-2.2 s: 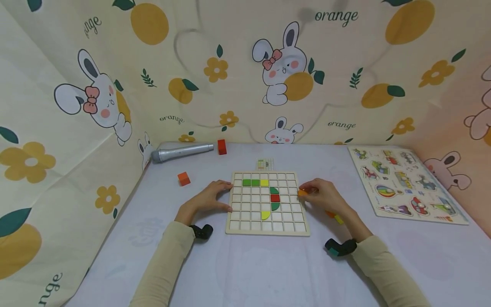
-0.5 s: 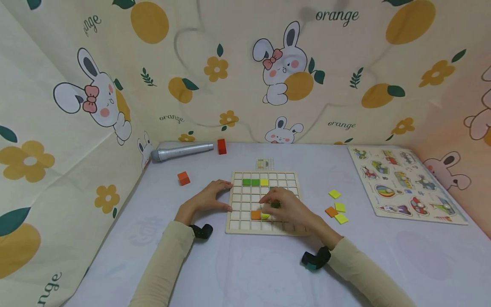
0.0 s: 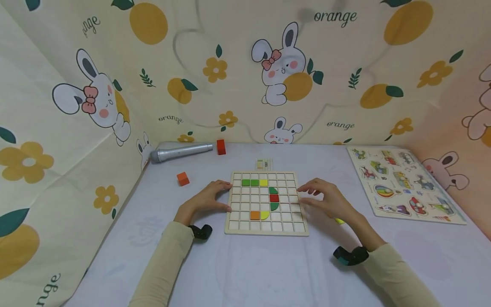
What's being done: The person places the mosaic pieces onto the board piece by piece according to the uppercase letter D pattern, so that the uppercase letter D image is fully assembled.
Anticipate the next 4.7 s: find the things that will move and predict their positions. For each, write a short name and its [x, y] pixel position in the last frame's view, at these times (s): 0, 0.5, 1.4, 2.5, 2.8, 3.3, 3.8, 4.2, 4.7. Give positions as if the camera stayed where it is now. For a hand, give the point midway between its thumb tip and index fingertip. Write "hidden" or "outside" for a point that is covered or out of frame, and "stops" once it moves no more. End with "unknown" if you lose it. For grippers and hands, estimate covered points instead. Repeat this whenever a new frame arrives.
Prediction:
orange square tile: [329, 212] [328, 212] [323, 208] [248, 213] stops
right hand: [304, 196] [329, 208] [322, 209] [250, 213] [246, 215] [248, 216] [248, 216] [260, 200] [300, 189]

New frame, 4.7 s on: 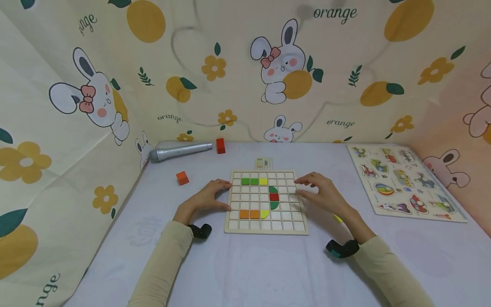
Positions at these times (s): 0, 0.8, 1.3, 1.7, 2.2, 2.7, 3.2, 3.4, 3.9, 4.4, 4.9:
yellow square tile: [333, 192] [333, 191] [323, 192] [288, 194] [252, 200] [243, 205] stops
right hand: [300, 188] [334, 191] [326, 192] [291, 194] [255, 201] [247, 205] [248, 205] [248, 205] [252, 200] [290, 188] [327, 192]

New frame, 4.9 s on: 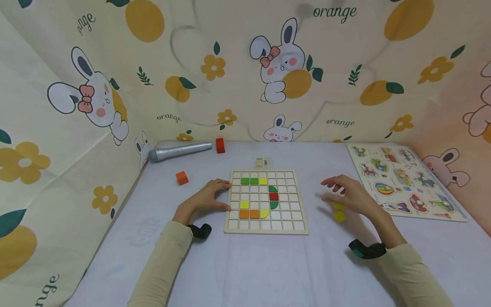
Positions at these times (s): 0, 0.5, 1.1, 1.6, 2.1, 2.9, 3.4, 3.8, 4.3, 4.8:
yellow square tile: [338, 206] [338, 204] [331, 196] [284, 191] [251, 192] [244, 196] stops
right hand: [327, 192] [341, 204] [333, 197] [287, 192] [254, 193] [248, 197] [259, 187] [298, 189] [336, 204] [344, 215]

